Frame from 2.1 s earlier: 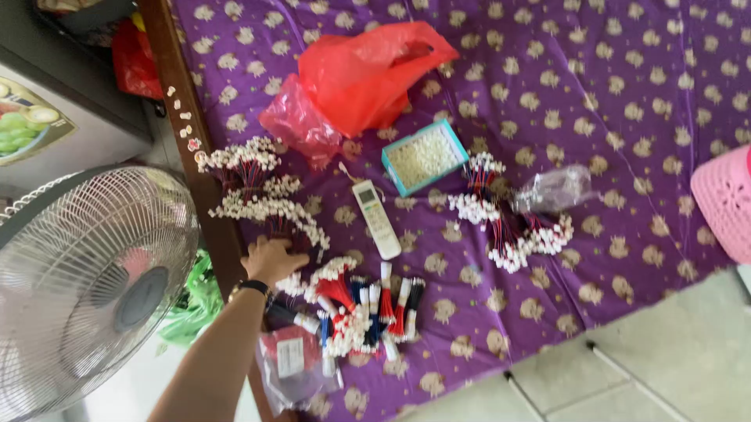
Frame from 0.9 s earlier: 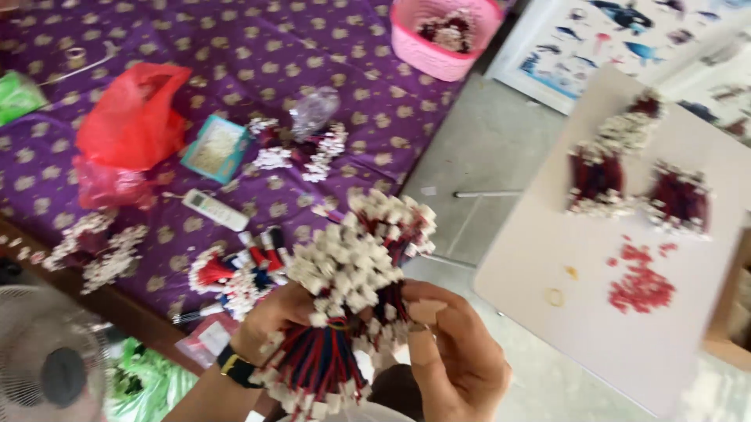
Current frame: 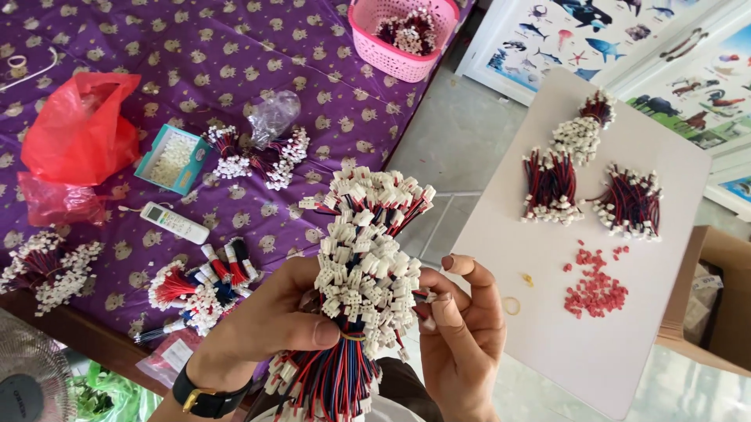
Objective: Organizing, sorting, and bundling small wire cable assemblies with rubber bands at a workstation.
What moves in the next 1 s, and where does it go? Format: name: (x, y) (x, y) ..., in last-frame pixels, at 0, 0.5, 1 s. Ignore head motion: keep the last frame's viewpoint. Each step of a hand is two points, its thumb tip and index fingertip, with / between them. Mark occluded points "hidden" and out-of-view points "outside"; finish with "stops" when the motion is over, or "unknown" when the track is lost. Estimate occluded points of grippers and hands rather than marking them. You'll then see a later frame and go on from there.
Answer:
banded wire bundles with white connectors: (350, 322) (300, 290) (302, 311)
pair of banded wire bundles with white connectors: (375, 217) (326, 191) (360, 222)
left hand: (330, 339)/(370, 295) (282, 309)/(329, 279) (273, 340)/(297, 304)
right hand: (446, 303)/(453, 262) (392, 250)/(382, 221) (362, 254)/(349, 229)

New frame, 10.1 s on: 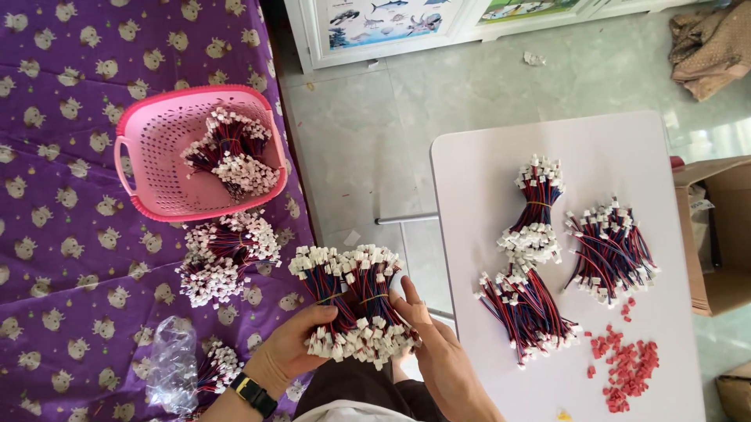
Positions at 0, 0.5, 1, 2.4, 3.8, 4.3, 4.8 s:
pair of banded wire bundles with white connectors: (354, 305) (279, 283) (247, 254) hidden hidden hidden hidden
small bunch of loose red and blue wires: hidden hidden hidden hidden (676, 367) (679, 372) (669, 388)
left hand: (334, 308)/(361, 305) (253, 288)/(278, 274) (215, 249)/(244, 260) (616, 224)/(672, 216) (700, 362)/(695, 357) (694, 373)/(680, 368) (677, 312)/(674, 314)
right hand: (419, 305)/(393, 295) (447, 319)/(431, 311) (472, 379)/(460, 360) outside (672, 384)/(655, 374) (699, 405)/(687, 392) (677, 417)/(667, 407)

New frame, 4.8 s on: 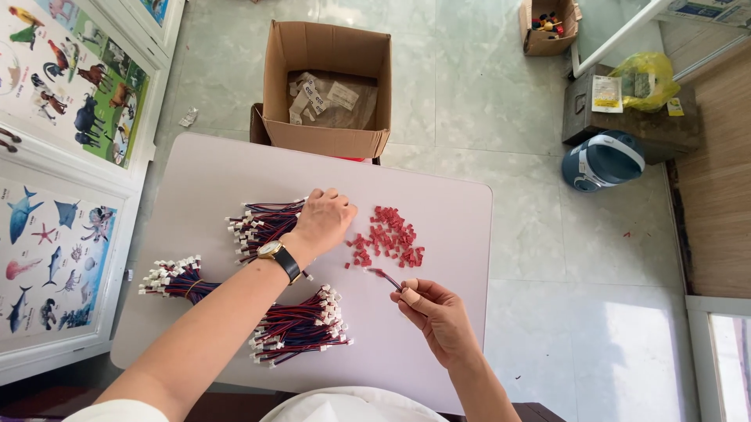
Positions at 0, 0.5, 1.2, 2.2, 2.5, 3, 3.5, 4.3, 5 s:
small bunch of loose red and blue wires: (388, 279) (399, 271) (387, 277) (389, 275) (382, 280) (289, 224) (349, 272) (374, 257) (377, 261)
left hand: (343, 219)/(345, 220) (396, 271)/(395, 268) (395, 286)/(401, 277) (392, 282)/(397, 270) (390, 287)/(393, 276) (305, 229)/(298, 220) (357, 275)/(354, 271) (381, 263)/(384, 254) (387, 266)/(391, 254)
right hand: (409, 289)/(404, 286) (416, 269)/(404, 272) (413, 281)/(402, 277) (406, 274)/(398, 282) (402, 277)/(395, 285) (410, 274)/(399, 271) (383, 273)/(377, 275) (393, 267)/(384, 268) (404, 260)/(395, 269)

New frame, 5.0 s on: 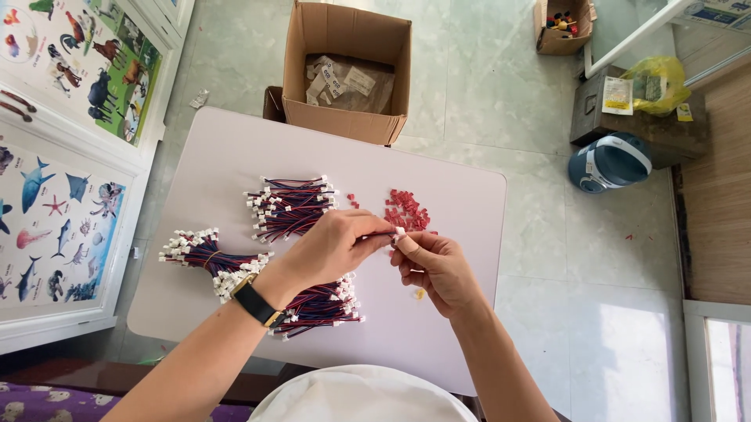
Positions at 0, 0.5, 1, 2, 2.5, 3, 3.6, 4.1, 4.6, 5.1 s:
small bunch of loose red and blue wires: (378, 236) (381, 241) (312, 190) (387, 228) (382, 240) (380, 249) (369, 251) (330, 219) (367, 221) (380, 240)
left hand: (388, 240)/(392, 228) (391, 239)/(396, 228) (316, 199)/(313, 195) (399, 237)/(403, 228) (399, 250)/(401, 244) (399, 257)/(400, 247) (374, 250)/(384, 236) (334, 233)/(330, 224) (367, 221)/(365, 216) (395, 252)/(396, 246)
right hand: (405, 235)/(397, 245) (407, 239)/(398, 244) (419, 244)/(412, 237) (415, 249)/(409, 239) (412, 245)/(400, 252) (409, 248)/(398, 254) (405, 255)/(395, 264) (411, 251)/(405, 245) (392, 265)/(384, 270) (401, 253)/(395, 258)

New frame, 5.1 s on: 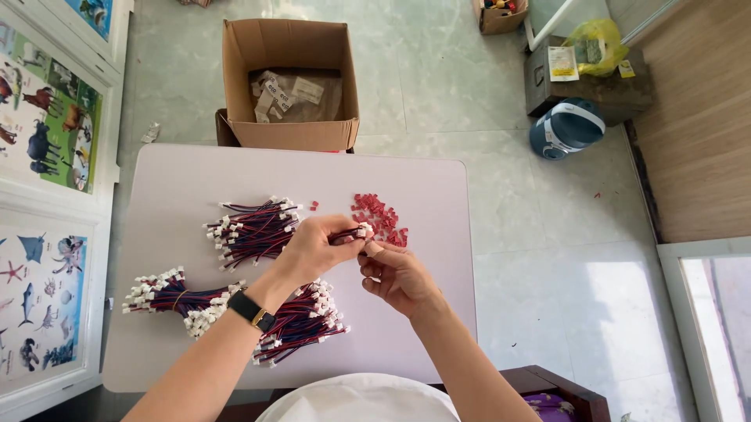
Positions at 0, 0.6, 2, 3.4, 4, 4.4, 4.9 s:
small bunch of loose red and blue wires: (349, 234) (347, 239) (275, 207) (330, 229) (332, 235) (330, 234) (326, 238)
left hand: (364, 244)/(366, 238) (354, 246)/(358, 238) (280, 211)/(276, 204) (347, 238)/(348, 227) (342, 240)/(352, 221) stops
right hand: (373, 244)/(368, 250) (375, 240)/(372, 230) (352, 236)/(344, 238) (362, 232)/(366, 224) (366, 226)/(356, 232) stops

